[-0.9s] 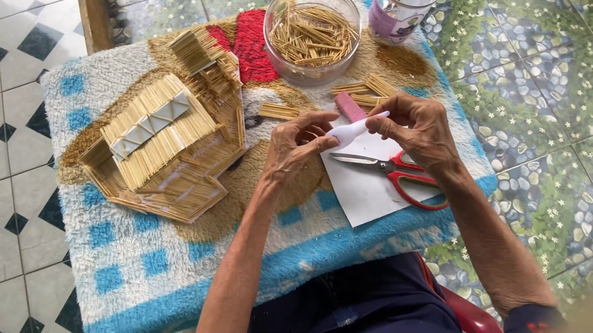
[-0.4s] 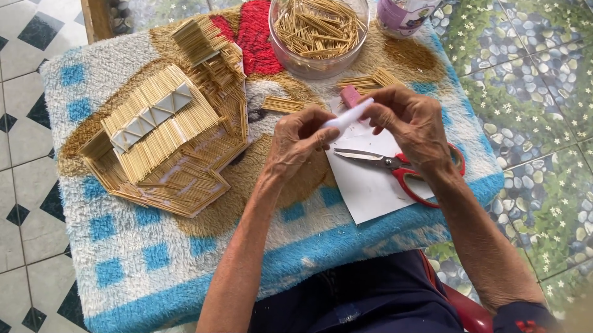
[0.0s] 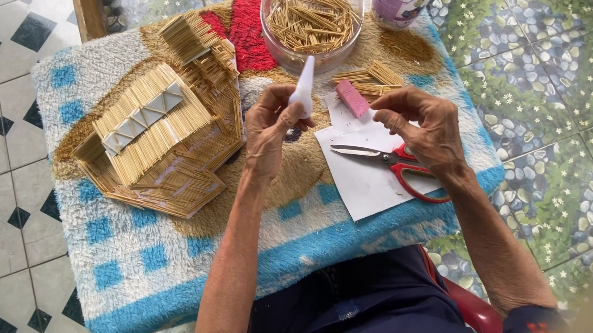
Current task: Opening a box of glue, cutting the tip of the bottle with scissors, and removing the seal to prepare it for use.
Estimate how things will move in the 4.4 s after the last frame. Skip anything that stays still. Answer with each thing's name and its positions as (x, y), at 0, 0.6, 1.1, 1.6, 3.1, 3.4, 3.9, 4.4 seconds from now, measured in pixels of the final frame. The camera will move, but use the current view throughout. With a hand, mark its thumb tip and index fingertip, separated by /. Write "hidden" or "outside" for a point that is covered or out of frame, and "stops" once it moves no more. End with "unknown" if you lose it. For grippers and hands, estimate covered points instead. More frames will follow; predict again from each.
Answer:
small white glue bottle: (301, 98) (320, 109) (326, 119) (321, 115) (319, 116) (320, 117) (316, 109) (312, 103)
white pointed glue cap: (309, 68) (334, 89) (349, 102) (346, 95) (343, 97) (364, 73) (416, 55) (402, 53)
left hand: (299, 103)/(300, 91) (319, 118)/(317, 107) (324, 128)/(323, 116) (329, 123)/(322, 106) (327, 125)/(328, 111) (324, 126)/(326, 113) (315, 113)/(321, 97) (296, 100)/(313, 90)
right hand: (372, 114)/(375, 105) (385, 108)/(383, 103) (339, 110)/(344, 100) (324, 108)/(338, 102) (332, 95)/(332, 95) (362, 65)/(355, 70) (412, 58)/(416, 56) (402, 59)/(401, 56)

